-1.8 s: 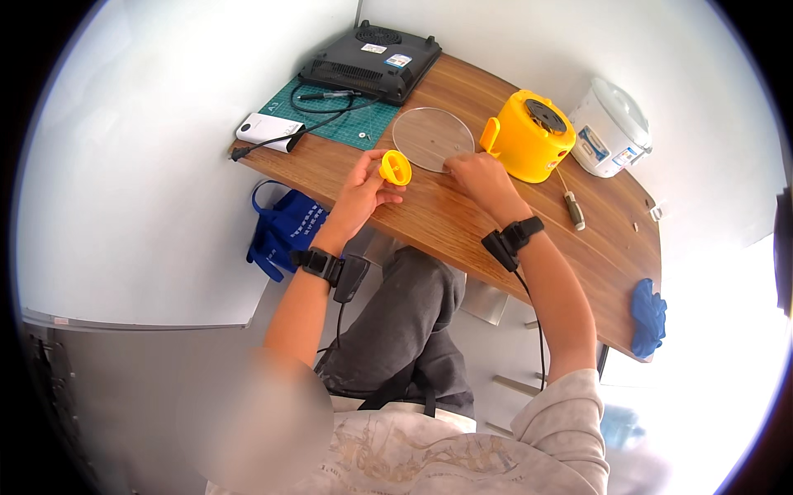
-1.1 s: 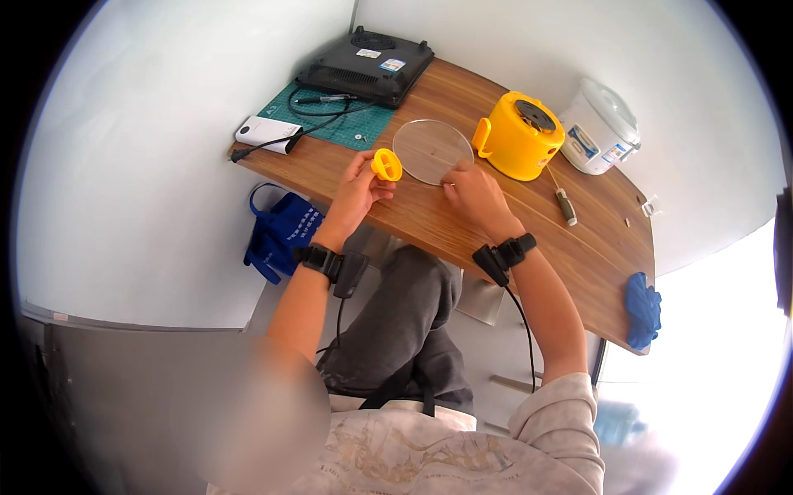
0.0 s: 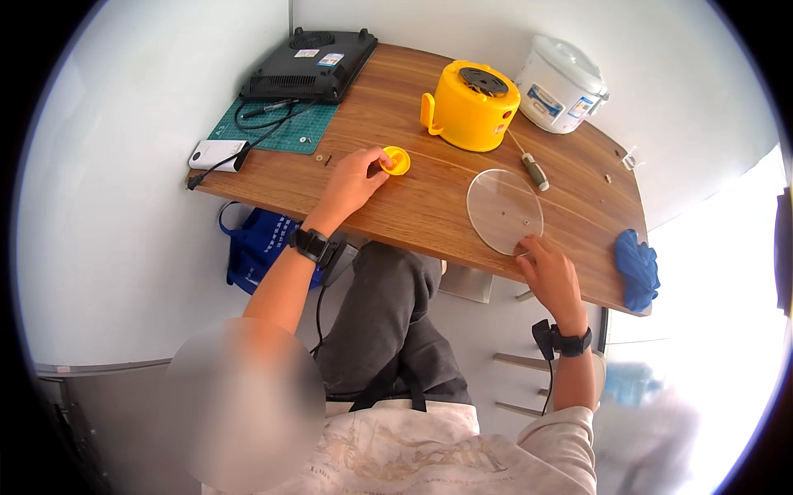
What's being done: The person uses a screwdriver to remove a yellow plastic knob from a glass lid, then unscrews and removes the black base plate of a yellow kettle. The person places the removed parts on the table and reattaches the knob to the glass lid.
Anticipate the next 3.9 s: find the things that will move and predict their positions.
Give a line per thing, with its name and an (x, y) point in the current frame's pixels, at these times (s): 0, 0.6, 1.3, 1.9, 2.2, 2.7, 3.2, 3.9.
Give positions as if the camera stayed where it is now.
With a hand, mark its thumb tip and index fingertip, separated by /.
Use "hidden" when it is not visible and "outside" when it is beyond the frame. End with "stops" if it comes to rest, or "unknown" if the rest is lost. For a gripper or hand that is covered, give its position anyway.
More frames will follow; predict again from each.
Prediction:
small white washer: (305, 140) (303, 138) (391, 181) (500, 243) (507, 247) (516, 237) (513, 219) (508, 213)
left hand: (383, 174)/(384, 162) (303, 144)/(304, 131) (303, 143)/(296, 143) (483, 238)/(475, 224) (490, 238)/(483, 229) (497, 203)/(494, 195) (492, 209)/(496, 187) (490, 210)/(495, 185)
right hand: (523, 260)/(525, 247) (521, 264)/(521, 246) (521, 277)/(524, 258) (491, 251)/(494, 240) (501, 245)/(502, 242) (512, 238)/(513, 238) (513, 221)/(514, 221) (513, 213)/(521, 213)

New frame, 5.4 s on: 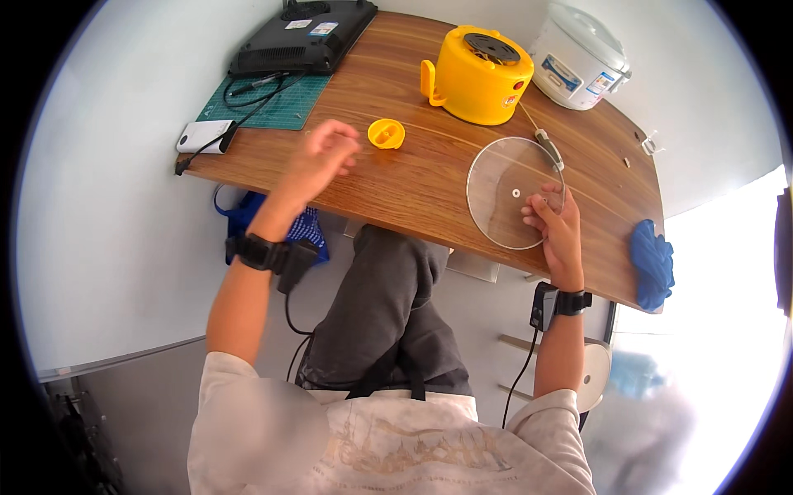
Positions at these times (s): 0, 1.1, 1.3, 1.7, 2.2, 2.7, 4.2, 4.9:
yellow plastic knob: (385, 134) (384, 132) (404, 131) (456, 151) (451, 147) (453, 148) (456, 154) (458, 154)
round glass lid: (515, 193) (513, 190) (512, 189) (496, 171) (457, 149) stops
small white washer: (515, 193) (513, 190) (513, 190) (498, 170) (459, 148) (457, 150) stops
left hand: (353, 139)/(355, 136) (379, 133)/(369, 124) (405, 140)/(398, 133) (463, 149)/(461, 140) (417, 108)/(452, 125) (431, 125)/(452, 134) (427, 145)/(453, 136) (430, 143)/(456, 138)
right hand: (537, 196)/(544, 187) (536, 193)/(541, 185) (534, 193)/(540, 184) (525, 161)/(526, 150) (482, 141)/(485, 130) stops

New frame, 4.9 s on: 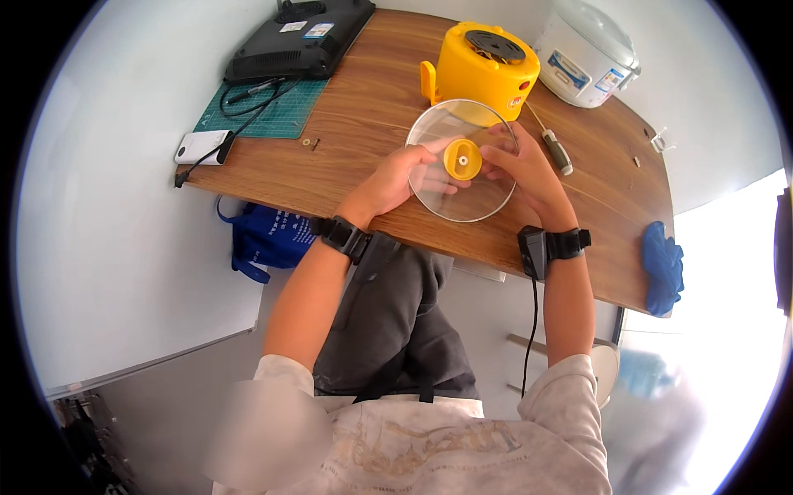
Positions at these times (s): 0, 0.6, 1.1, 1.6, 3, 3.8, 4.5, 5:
yellow plastic knob: (462, 160) (468, 155) (473, 111) (479, 117) (461, 155) stops
round glass lid: (462, 160) (469, 161) (480, 128) (485, 135) (463, 158) stops
small silver screw: (297, 124) (297, 124) hidden hidden (464, 158) hidden hidden (463, 160)
left hand: (432, 150)/(460, 142) (438, 146)/(459, 148) (444, 157)/(449, 160) (443, 157)/(453, 160) (432, 141)/(463, 139) stops
right hand: (482, 148)/(487, 132) (373, 110)/(375, 105) (298, 120)/(300, 119) (320, 118)/(323, 112) (472, 159)/(476, 153) stops

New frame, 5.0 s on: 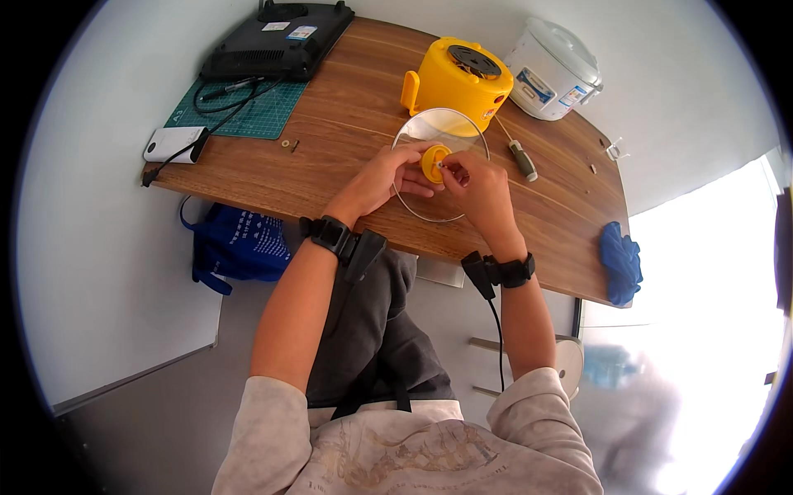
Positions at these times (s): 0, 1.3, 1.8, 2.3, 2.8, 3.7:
gray-handled screwdriver: (519, 153) (519, 153) (519, 153) (515, 149) (527, 160) (499, 221)
right hand: (445, 171)/(449, 163) (448, 166)/(451, 161) (443, 171)/(451, 170) (522, 157)/(531, 145) (527, 172)/(534, 161) (504, 235)/(510, 217)

